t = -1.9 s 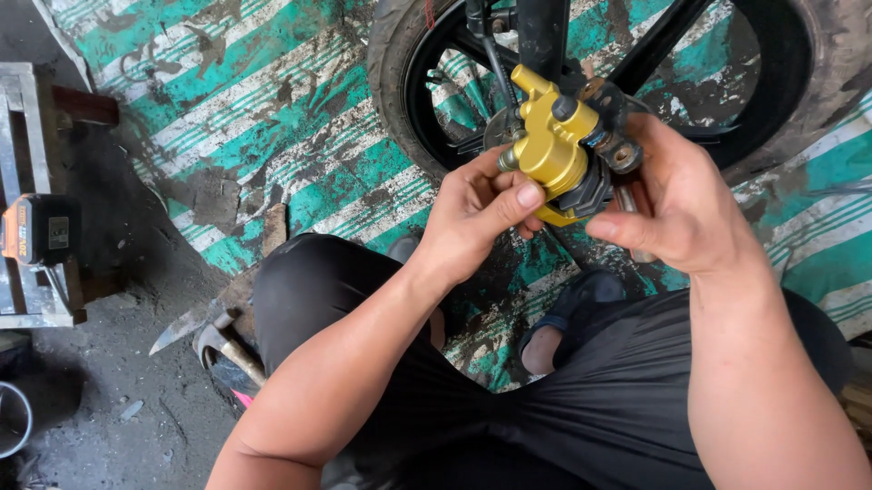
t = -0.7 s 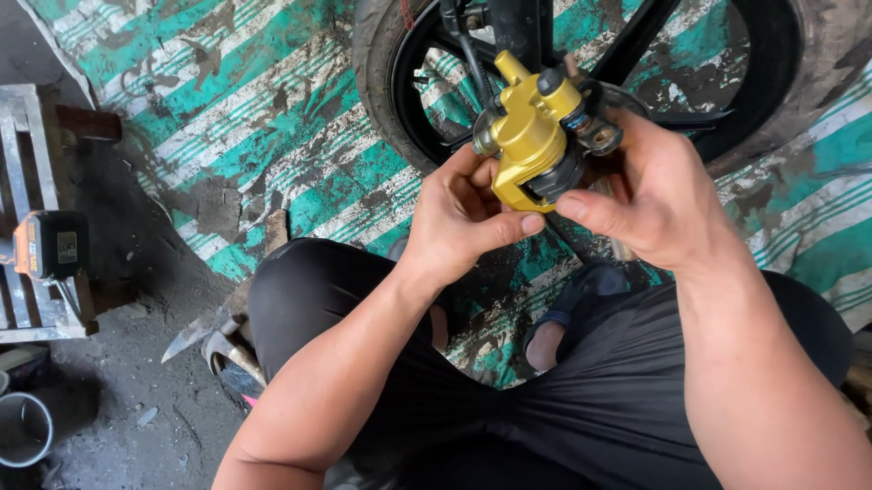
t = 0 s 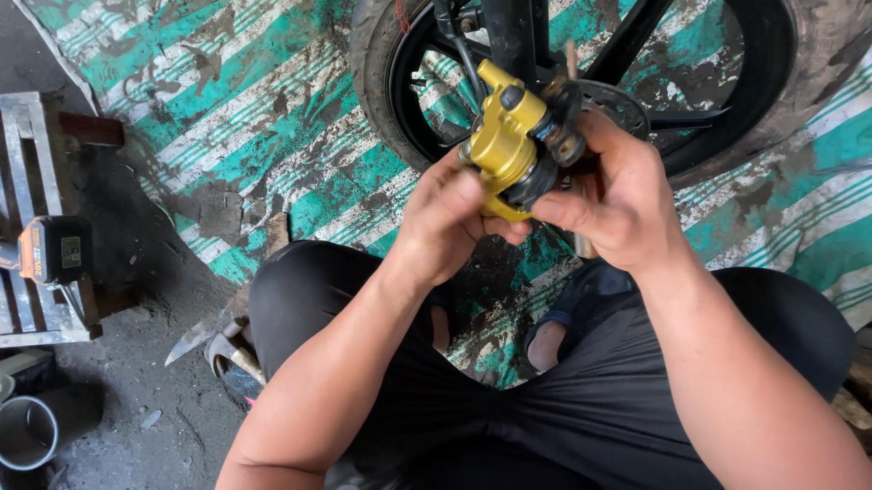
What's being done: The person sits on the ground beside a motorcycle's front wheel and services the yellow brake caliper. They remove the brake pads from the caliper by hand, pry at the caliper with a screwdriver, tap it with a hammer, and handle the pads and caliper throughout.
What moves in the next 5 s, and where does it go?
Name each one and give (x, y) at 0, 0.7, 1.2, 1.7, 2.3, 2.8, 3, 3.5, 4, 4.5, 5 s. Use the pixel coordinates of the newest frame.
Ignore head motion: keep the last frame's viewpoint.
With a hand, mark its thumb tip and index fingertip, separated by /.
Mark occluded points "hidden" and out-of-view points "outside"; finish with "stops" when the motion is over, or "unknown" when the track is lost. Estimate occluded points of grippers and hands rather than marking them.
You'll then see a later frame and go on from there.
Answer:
yellow brake caliper: (518, 143) (463, 141) (439, 123) (426, 126) (454, 143) (498, 136) (527, 144) (550, 160) (545, 153) (574, 162) (564, 181)
screwdriver with reddish handle: (580, 170) (607, 151) (562, 140) (475, 125) (529, 152) (609, 139) (623, 157) (619, 155) (614, 153) (614, 150) (583, 194)
left hand: (477, 184)/(509, 154) (405, 124)/(485, 148) (406, 121)/(454, 144) (403, 118)/(455, 155) (401, 120)/(467, 163) (499, 228)/(500, 168) (518, 238)/(513, 163) (540, 250)/(530, 162) (550, 245)/(523, 155) (554, 235)/(518, 154) (533, 190)/(526, 171)
right hand: (545, 208)/(537, 134) (597, 172)/(628, 84) (510, 137)/(516, 111) (474, 145)/(470, 111) (501, 142)/(511, 133) (557, 143)/(570, 123) (580, 152)/(595, 137) (583, 167)/(618, 149) (551, 214)/(586, 143) (588, 234)/(592, 145) (599, 230)/(573, 146)

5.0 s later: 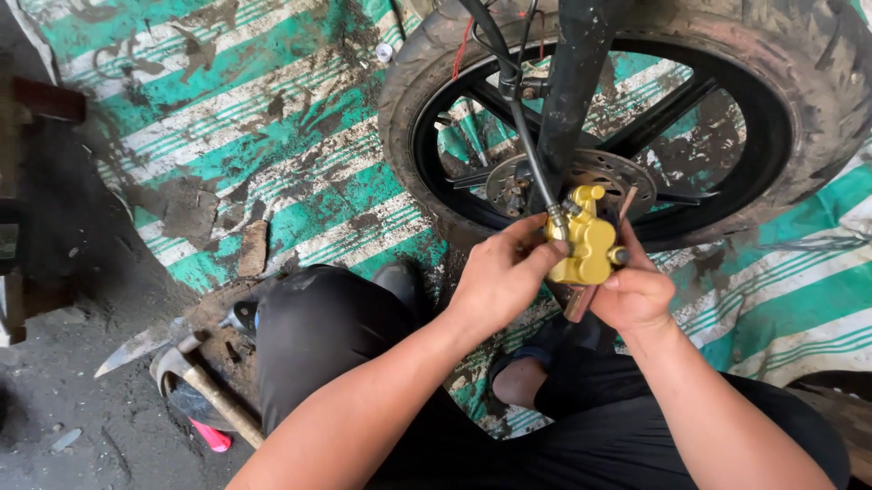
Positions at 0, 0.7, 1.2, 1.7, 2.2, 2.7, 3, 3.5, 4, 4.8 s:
yellow brake caliper: (586, 241) (498, 219) (475, 213) (486, 214) (483, 212) (485, 214) (490, 216) (551, 234) (520, 231) (469, 228)
screwdriver with reddish handle: (602, 256) (687, 232) (636, 216) (624, 216) (617, 219) (615, 220) (613, 222) (603, 244) (557, 249) (615, 213)
left hand: (561, 249)/(545, 223) (448, 194)/(537, 180) (418, 175)/(522, 178) (433, 183)/(528, 181) (430, 183)/(528, 178) (434, 182)/(531, 178) (441, 183)/(534, 178) (548, 234)/(534, 194) (526, 228)/(513, 198) (542, 218)/(525, 201)
right hand: (615, 293)/(597, 209) (656, 268)/(635, 177) (597, 237)/(578, 202) (599, 231)/(568, 201) (599, 240)/(563, 206) (587, 232)/(563, 207) (580, 234)/(560, 212) (589, 214)/(566, 232) (525, 229)/(526, 231) (608, 219)/(603, 160)

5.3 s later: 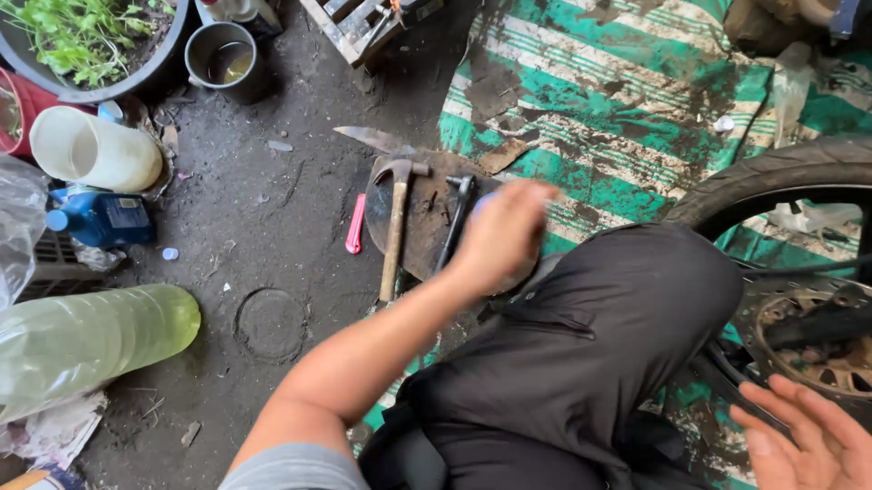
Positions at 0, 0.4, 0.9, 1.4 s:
screwdriver with reddish handle: (553, 287) (421, 232) stops
left hand: (538, 194)/(553, 202) (418, 258)/(420, 245) (424, 263)/(418, 254) (418, 237)/(413, 229)
right hand: (761, 440)/(809, 396) (749, 433)/(769, 410) (694, 429)/(707, 406) (711, 421)/(721, 406)

